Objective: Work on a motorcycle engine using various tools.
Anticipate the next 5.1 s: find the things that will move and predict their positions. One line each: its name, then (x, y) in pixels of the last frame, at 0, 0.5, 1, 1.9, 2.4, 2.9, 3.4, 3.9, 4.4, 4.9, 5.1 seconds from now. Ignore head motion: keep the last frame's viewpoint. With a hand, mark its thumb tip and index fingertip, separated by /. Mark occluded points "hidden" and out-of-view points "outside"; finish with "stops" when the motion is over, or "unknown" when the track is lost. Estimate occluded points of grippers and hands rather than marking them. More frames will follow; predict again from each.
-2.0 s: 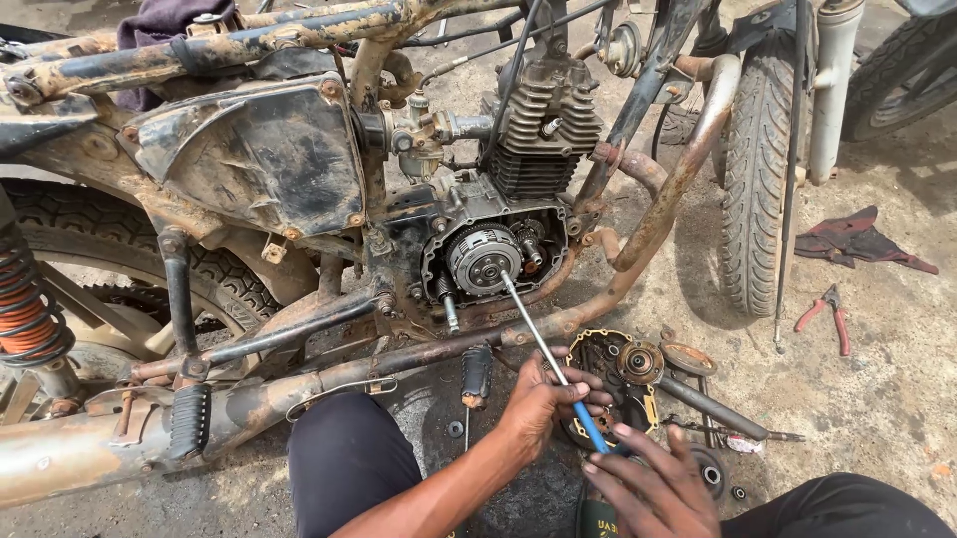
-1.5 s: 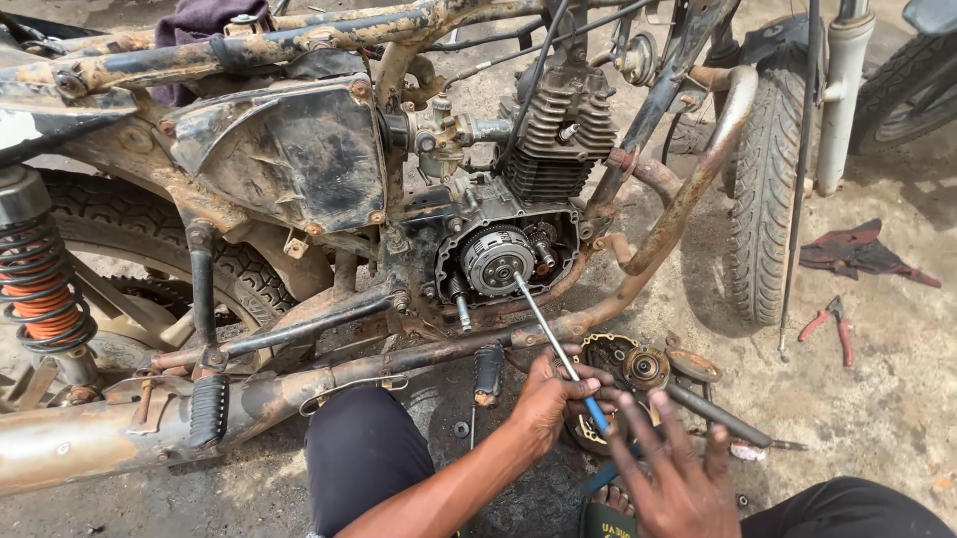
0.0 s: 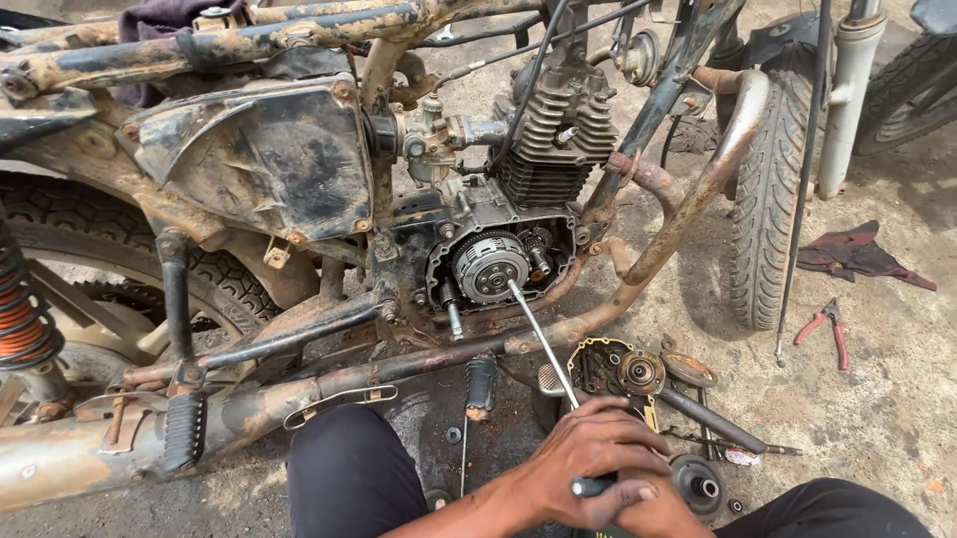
blue T-handle socket wrench: (564, 381) (563, 369) (564, 381) (568, 387) (552, 373) (548, 375) (572, 367) (557, 371) (556, 360) (557, 365) (544, 372)
left hand: (643, 497)/(660, 460) (654, 456)/(654, 441) (655, 474)/(633, 464) (606, 354)/(579, 359) (582, 482)/(608, 402) (665, 494)/(620, 470) (604, 409)/(582, 371) (593, 406)/(565, 382) (582, 535)/(613, 427) (682, 493)/(609, 455) (650, 522)/(614, 466)

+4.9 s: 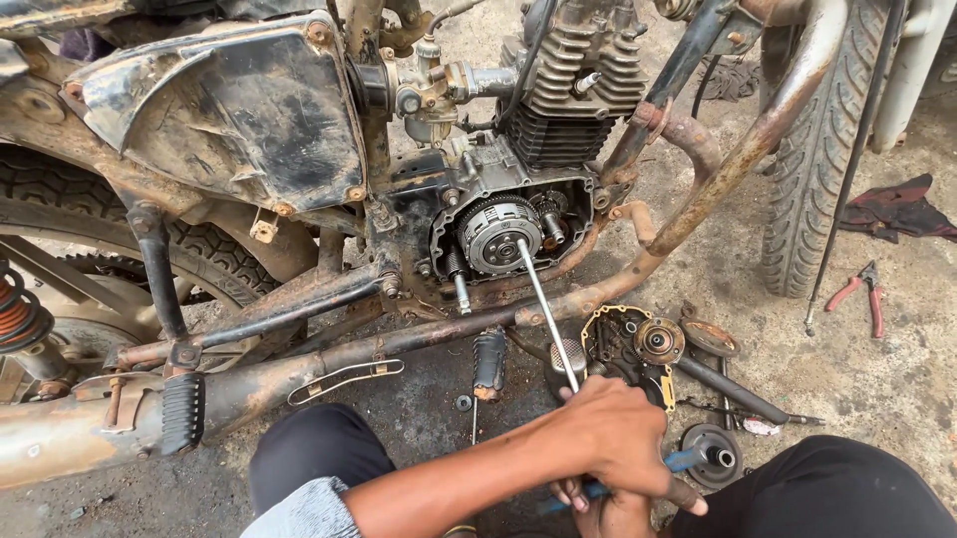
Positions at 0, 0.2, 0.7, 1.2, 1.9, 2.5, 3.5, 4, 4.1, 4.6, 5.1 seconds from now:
blue T-handle socket wrench: (562, 356) (547, 362) (581, 354) (571, 357) (568, 359) (579, 361) (567, 358) (570, 354) (567, 353) (555, 357) (563, 358)
left hand: (693, 513)/(614, 460) (656, 534)/(619, 466) outside/(683, 461) (633, 505)/(683, 492) (652, 502)/(637, 467) (660, 537)/(684, 475) (630, 502)/(665, 470) (649, 469)/(673, 447) (653, 468)/(657, 443) (616, 502)/(637, 453) (611, 471)/(660, 451)
right hand: (549, 506)/(554, 469) (541, 519)/(548, 474) (608, 476)/(626, 401) (583, 498)/(600, 423) (591, 447)/(601, 412) (612, 471)/(623, 424) (602, 473)/(605, 434) (600, 517)/(607, 482) unknown

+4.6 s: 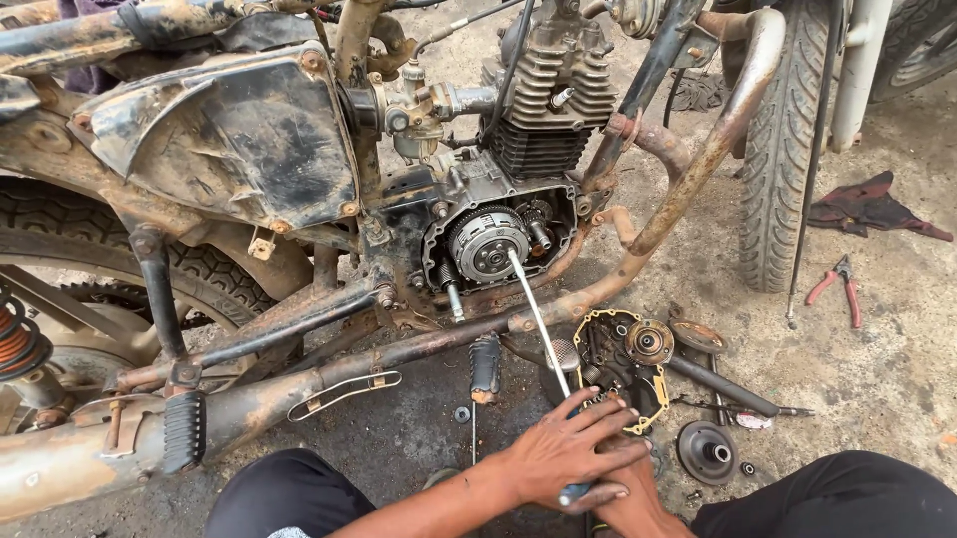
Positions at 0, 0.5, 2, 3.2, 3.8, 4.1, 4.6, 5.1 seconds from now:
blue T-handle socket wrench: (552, 354) (559, 351) (561, 349) (553, 334) (563, 346) (560, 341) (567, 348) (570, 351)
left hand: (617, 491)/(636, 442) (610, 455)/(656, 432) (576, 400)/(575, 359) (580, 368)/(562, 342) (607, 357)/(577, 351) (643, 405)/(603, 399) (651, 393)/(624, 398) (652, 396)/(625, 400)
right hand: (582, 503)/(587, 460) (584, 456)/(589, 421) (589, 431)/(591, 381) (603, 416)/(619, 363) (593, 445)/(611, 398) (619, 428)/(589, 414) (604, 486)/(623, 444) (652, 453)/(697, 406)

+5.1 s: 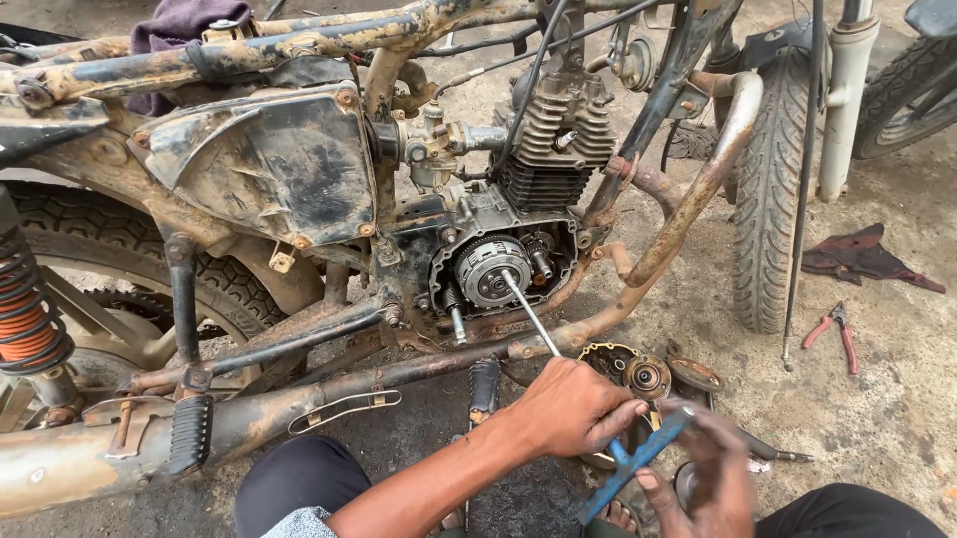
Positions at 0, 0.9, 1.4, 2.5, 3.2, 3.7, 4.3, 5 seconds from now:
left hand: (640, 412)/(616, 418) (642, 404)/(616, 412) (637, 416)/(610, 417) (630, 398)/(613, 400) (626, 533)/(653, 458) (693, 512)/(615, 478) (612, 476)/(615, 414) (647, 464)/(673, 443)
right hand: (641, 466)/(682, 422) (634, 456)/(654, 404) (613, 487)/(631, 440) (618, 480)/(635, 434) (614, 495)/(629, 441) (629, 466)/(588, 443) (586, 481)/(580, 449) unknown

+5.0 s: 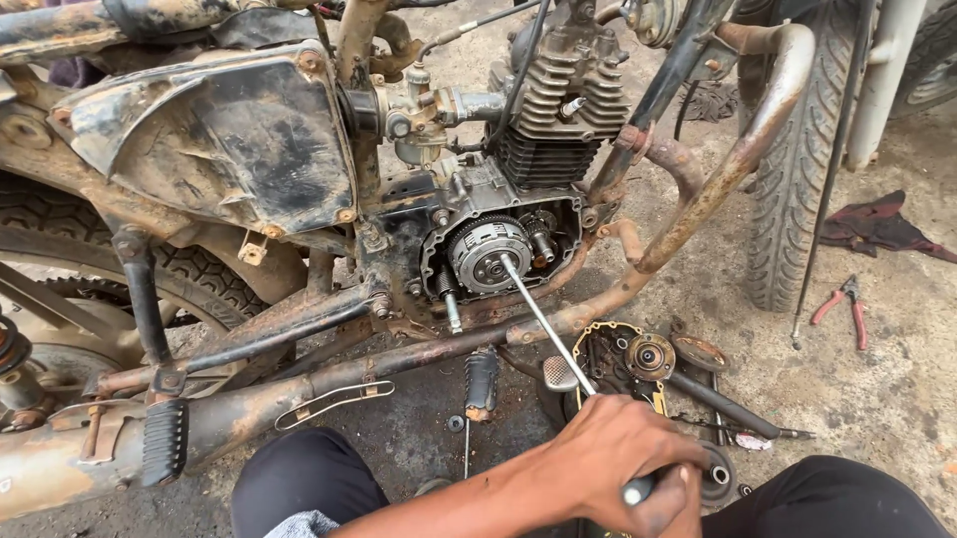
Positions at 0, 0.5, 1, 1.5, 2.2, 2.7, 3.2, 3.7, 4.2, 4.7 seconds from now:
left hand: (670, 492)/(698, 465) (611, 520)/(625, 483) (665, 484)/(686, 469) (662, 499)/(642, 475) (574, 417)/(577, 380) (574, 410)/(579, 374) (577, 424)/(587, 372) (652, 480)/(644, 448) (648, 408)/(626, 407) (659, 416)/(638, 410)

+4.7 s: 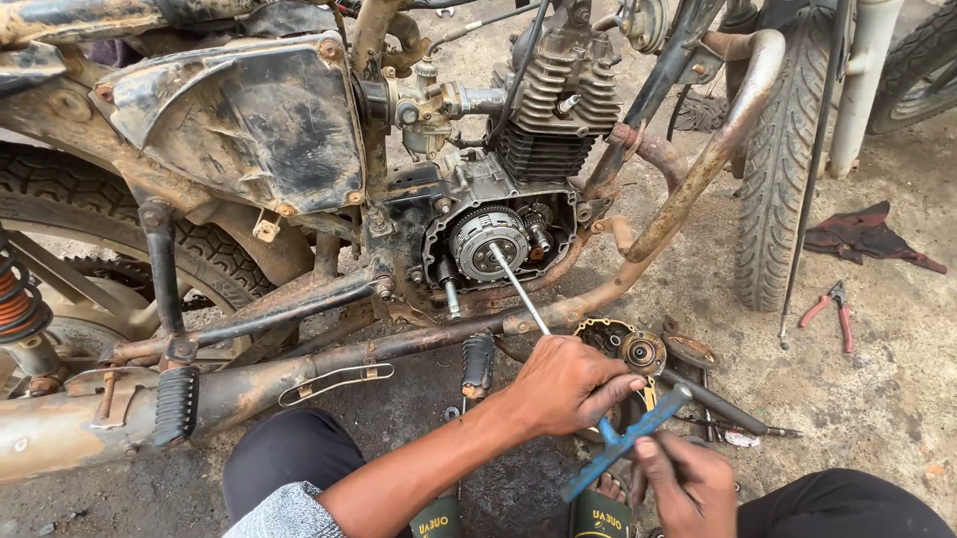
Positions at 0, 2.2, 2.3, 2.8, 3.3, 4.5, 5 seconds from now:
blue T-handle socket wrench: (553, 347) (543, 363) (558, 348) (553, 347) (544, 354) (553, 348) (551, 346)
left hand: (641, 386)/(624, 385) (638, 512)/(665, 439) (618, 457)/(628, 406) (596, 349)/(574, 353) (585, 364)/(562, 364) (611, 518)/(635, 401) (658, 458)/(655, 442)
right hand: (637, 445)/(630, 464) (595, 520)/(596, 493) (601, 442)/(602, 415) (581, 428)/(592, 389) (574, 436)/(579, 393) (593, 444)/(591, 414) unknown

